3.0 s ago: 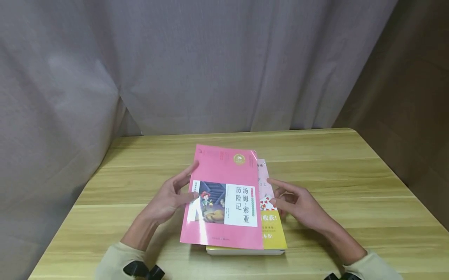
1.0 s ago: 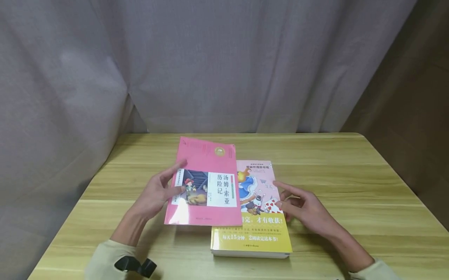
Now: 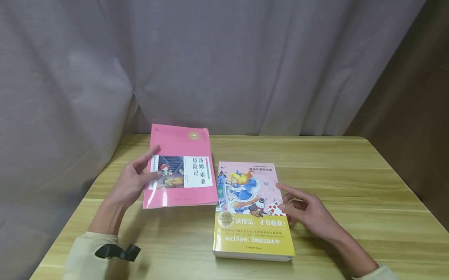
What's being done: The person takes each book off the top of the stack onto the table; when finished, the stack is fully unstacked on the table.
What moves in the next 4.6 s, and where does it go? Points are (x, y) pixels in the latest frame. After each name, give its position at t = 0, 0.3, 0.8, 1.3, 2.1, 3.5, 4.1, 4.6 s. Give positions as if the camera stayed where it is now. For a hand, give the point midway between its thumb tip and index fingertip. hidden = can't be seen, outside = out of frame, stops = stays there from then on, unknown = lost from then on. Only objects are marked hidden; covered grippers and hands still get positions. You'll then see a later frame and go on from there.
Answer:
pink Tom Sawyer book: (180, 166) (170, 167) (161, 168) (157, 165) (149, 165) (143, 162) stops
left hand: (169, 159) (160, 161) (152, 162) (149, 158) (141, 161) (132, 159) (128, 159) (144, 153)

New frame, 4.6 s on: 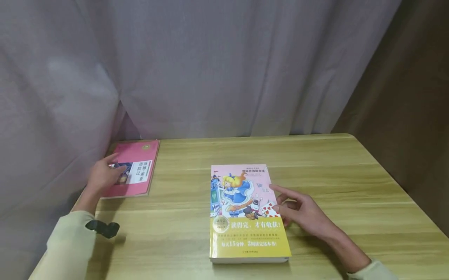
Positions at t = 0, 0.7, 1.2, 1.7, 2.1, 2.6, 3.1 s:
pink and yellow Alice book: (246, 209) (246, 209) (246, 209) (245, 209) (242, 209) (232, 209) (224, 208)
left hand: (132, 160) (207, 182) (228, 190) (231, 192) (227, 192) (219, 192) (211, 190)

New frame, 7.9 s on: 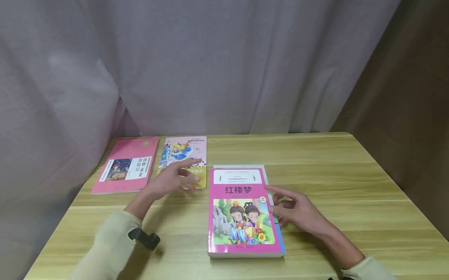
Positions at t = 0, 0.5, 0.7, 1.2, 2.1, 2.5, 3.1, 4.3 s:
magenta Dream of the Red Chamber book: (241, 209) (241, 209) (241, 209) (242, 210) (240, 210) (237, 210) (231, 202) (234, 153)

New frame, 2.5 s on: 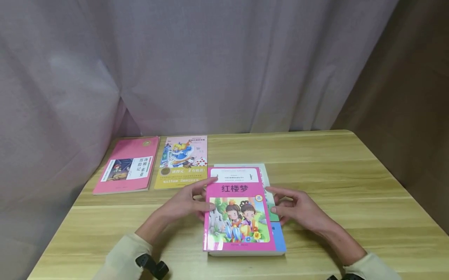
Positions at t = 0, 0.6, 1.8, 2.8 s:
magenta Dream of the Red Chamber book: (237, 208) (231, 201) (234, 152) (241, 128)
left hand: (224, 191) (218, 184) (223, 140) (232, 117)

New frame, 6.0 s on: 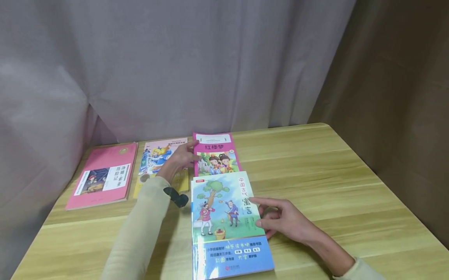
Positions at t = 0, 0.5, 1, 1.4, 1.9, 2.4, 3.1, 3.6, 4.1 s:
green and blue fables book: (228, 223) (229, 225) (228, 225) (229, 225) (229, 223) (229, 223) (235, 225) (238, 225) (244, 223)
left hand: (208, 149) (208, 150) (206, 151) (205, 151) (200, 178) (202, 191) (206, 201) stops
right hand: (259, 209) (260, 211) (260, 212) (260, 211) (259, 207) (255, 203) (259, 203) (260, 203) (265, 201)

